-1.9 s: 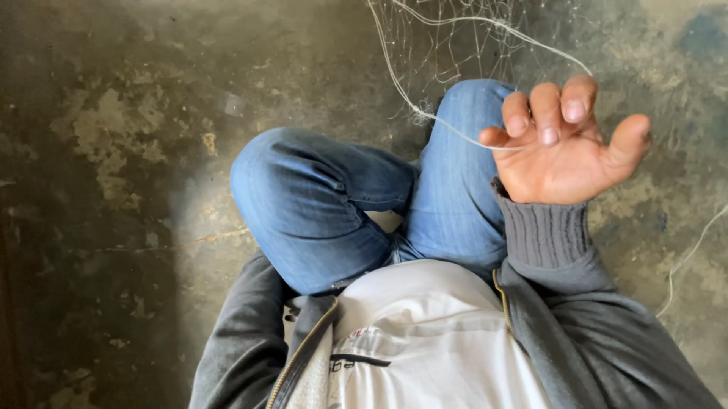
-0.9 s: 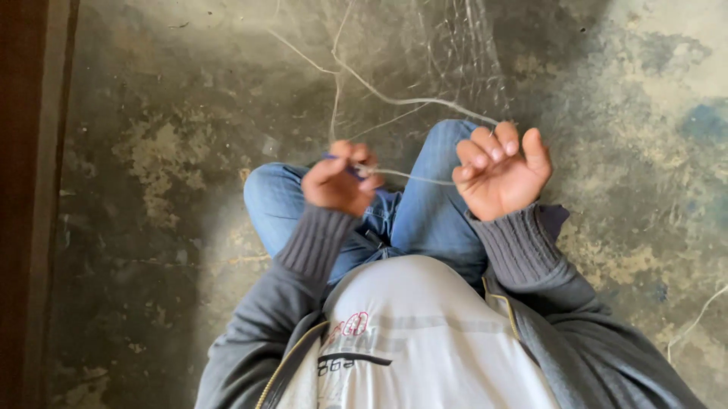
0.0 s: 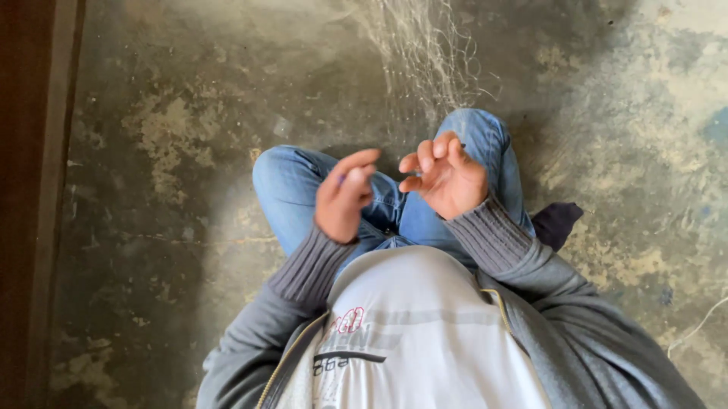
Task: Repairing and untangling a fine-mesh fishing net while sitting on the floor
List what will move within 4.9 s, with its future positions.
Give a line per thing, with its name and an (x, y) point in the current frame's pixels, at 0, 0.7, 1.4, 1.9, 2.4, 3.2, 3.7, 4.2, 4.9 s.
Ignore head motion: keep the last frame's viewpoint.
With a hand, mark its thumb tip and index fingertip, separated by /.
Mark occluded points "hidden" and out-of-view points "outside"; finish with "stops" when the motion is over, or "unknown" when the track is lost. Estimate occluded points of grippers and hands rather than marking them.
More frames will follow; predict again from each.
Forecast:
fine-mesh fishing net with white cord: (427, 62) (396, 64) (405, 60) (380, 54) (426, 67) (447, 82) (444, 86) (511, 89) (474, 95)
blue netting needle: (348, 184) (279, 193) (269, 197) (267, 212) (299, 185) (326, 172) (333, 175) (357, 167) (399, 206)
left hand: (359, 172)/(365, 158) (276, 181)/(284, 180) (284, 192)/(292, 193) (287, 207)/(295, 207) (319, 183)/(325, 183) (337, 168)/(341, 171) (341, 172)/(346, 176) (366, 162)/(386, 129) (412, 201)/(420, 200)
right hand: (456, 142)/(439, 153) (591, 94)/(568, 78) outside/(701, 126) (545, 83)/(555, 90) (640, 151)/(506, 105) (659, 138)/(555, 151) (661, 138)/(578, 141) (642, 191)/(535, 174) (592, 156)/(517, 138)

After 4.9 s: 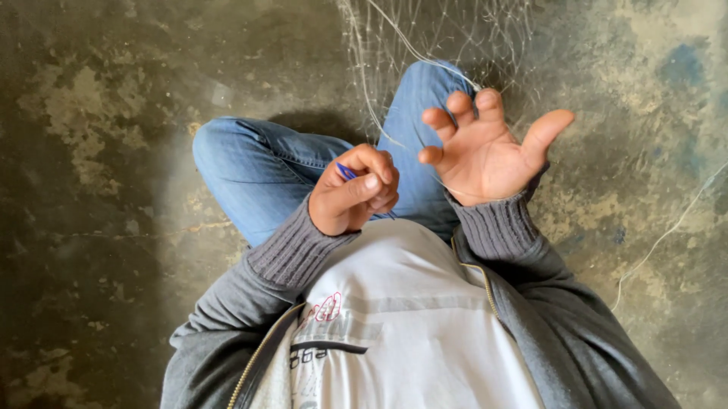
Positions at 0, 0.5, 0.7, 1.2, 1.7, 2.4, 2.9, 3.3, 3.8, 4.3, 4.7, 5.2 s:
fine-mesh fishing net with white cord: (438, 51) (426, 74) (430, 88) (422, 101) (410, 98) (470, 85) (509, 72) (341, 68) (280, 83) (249, 92) (261, 98) (259, 105)
blue netting needle: (363, 189) (360, 185) (367, 180) (379, 195) (375, 197) (338, 134) (429, 125) (297, 157) (285, 184) (301, 195) (321, 204) (298, 209)
left hand: (376, 182)/(385, 180) (372, 181)/(378, 177) (372, 182)/(367, 177) (399, 197)/(382, 190) (383, 199)/(375, 189) (355, 123)/(360, 109) (405, 76)/(443, 67) (289, 139)/(295, 133) (276, 168)/(286, 165) (291, 181)/(303, 170) (314, 190)/(328, 180) (272, 189)/(286, 179)
right hand: (565, 115)/(488, 100) (534, 118)/(490, 155) (527, 125)/(489, 174) (539, 142)/(495, 169) (566, 148)/(485, 145) (642, 162)/(562, 181) outside/(681, 197) (677, 72)/(639, 64) (590, 31)/(534, 21) (474, 52)/(474, 47) (346, 64)/(298, 90) (375, 71)/(363, 67)

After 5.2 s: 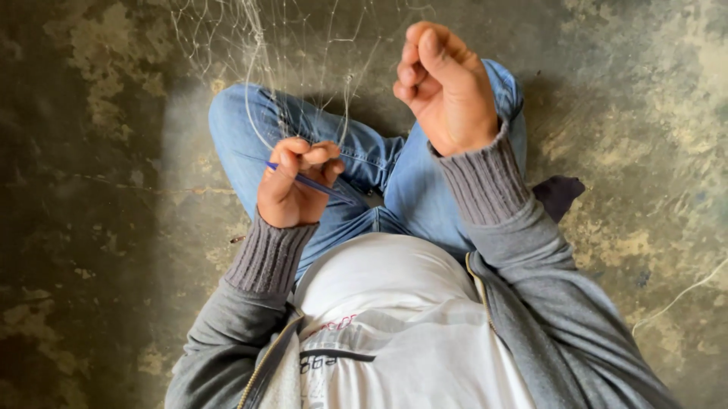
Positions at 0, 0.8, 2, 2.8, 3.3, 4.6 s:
fine-mesh fishing net with white cord: (290, 57) (315, 62) (315, 65) (324, 67) (321, 67) (317, 71)
blue netting needle: (312, 183) (316, 181) (322, 184) (321, 184) (325, 185) (333, 187)
left hand: (287, 155)/(305, 147) (290, 151)/(307, 143) (299, 154)/(315, 147) (301, 153)/(315, 150) (303, 151)/(319, 149) (317, 159)/(334, 156)
right hand: (425, 39)/(413, 34) (452, 92)/(442, 90) (445, 141)/(435, 131) (477, 86)/(476, 78) (451, 86)/(412, 72) (463, 85)/(453, 66)

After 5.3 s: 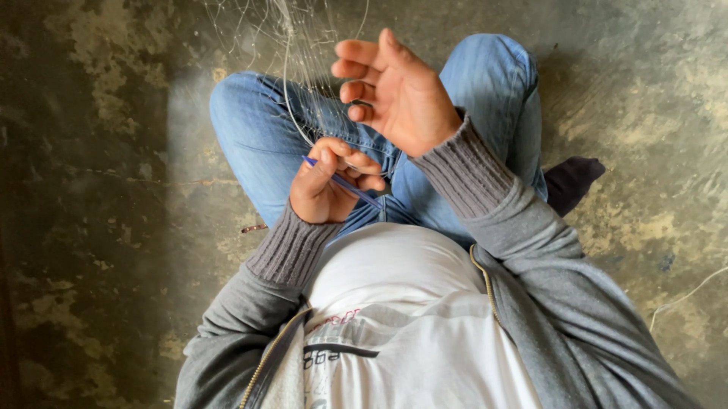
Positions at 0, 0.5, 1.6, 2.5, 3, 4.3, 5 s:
fine-mesh fishing net with white cord: (301, 57) (284, 60) (299, 60) (278, 65) (301, 64) (342, 68) (362, 79)
blue netting needle: (344, 183) (328, 180) (339, 183) (318, 169) (338, 174) hidden (478, 357)
left hand: (329, 154)/(348, 152) (308, 154)/(323, 148) (322, 157)/(340, 155) (298, 146)/(316, 134) (312, 147)/(331, 135) outside (327, 160)/(341, 154)
right hand: (389, 35)/(340, 50) (391, 52)/(384, 56) (438, 36)/(434, 36) (444, 51)/(431, 58) (368, 107)/(365, 104) (407, 94)/(402, 92) (438, 94)/(432, 88)

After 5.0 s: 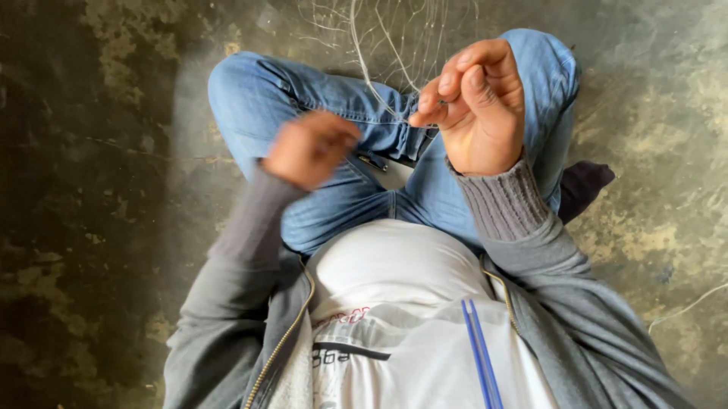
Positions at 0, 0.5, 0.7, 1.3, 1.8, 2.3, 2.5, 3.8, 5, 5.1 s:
fine-mesh fishing net with white cord: (392, 51) (378, 40) (377, 42) (380, 33) (414, 24) (434, 24) (417, 21) (414, 21) (407, 26) (406, 26)
metal nail clipper: (373, 162) (372, 164) (372, 164) (370, 166) (374, 119) (408, 232) (416, 248) (428, 94) (413, 92) (418, 93)
left hand: (342, 142)/(356, 138) (398, 162)/(395, 163) (395, 160)/(391, 164) (364, 162)/(359, 159) (365, 119)/(393, 88) (401, 227)/(427, 236) (409, 251)/(431, 255) (425, 116)/(410, 79) (407, 107)/(400, 84) (414, 108)/(403, 84)
right hand: (469, 72)/(463, 65) (455, 85)/(446, 76) (447, 86)/(440, 75) (451, 80)/(443, 71) (476, 90)/(470, 78) (514, 77)/(508, 64) (500, 87)/(493, 79) (460, 105)/(456, 95) (446, 101)/(442, 96) (447, 100)/(444, 96)

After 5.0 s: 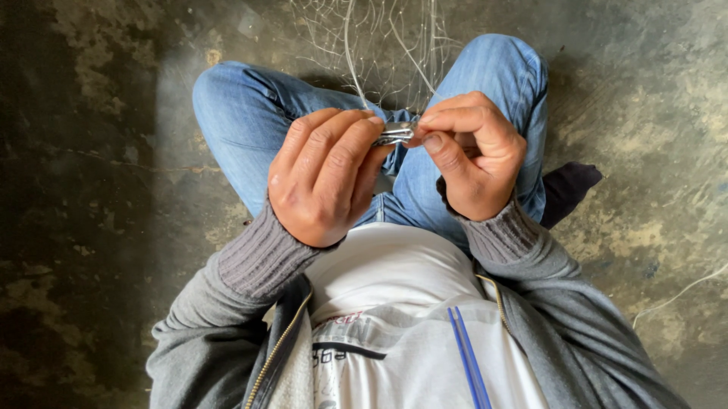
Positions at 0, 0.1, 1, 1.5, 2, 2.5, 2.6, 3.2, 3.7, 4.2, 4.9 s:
fine-mesh fishing net with white cord: (387, 57) (386, 57) (391, 58) (390, 58) (386, 54) (385, 56) (390, 57) (404, 53) (413, 54) (407, 52) (421, 48)
metal nail clipper: (392, 134) (398, 135) (401, 130) (404, 134) (398, 145) (393, 138) (404, 139) (407, 128) (412, 128) (407, 132) (326, 105)
left hand: (387, 147)/(379, 123) (395, 147)/(383, 123) (397, 142)/(386, 118) (393, 146)/(387, 120) (387, 161)/(385, 130) (380, 148)/(377, 124) (395, 155)/(390, 123) (404, 148)/(398, 123) (410, 152)/(402, 135) (400, 161)/(401, 149) (303, 117)/(320, 65)
right hand: (429, 133)/(425, 126) (430, 132)/(427, 126) (424, 130)/(427, 123) (425, 133)/(428, 123) (423, 143)/(420, 130) (440, 129)/(443, 119) (440, 128)/(445, 120) (450, 115)/(449, 113) (450, 120)/(436, 110) (449, 123)/(432, 111) (476, 119)/(479, 109)

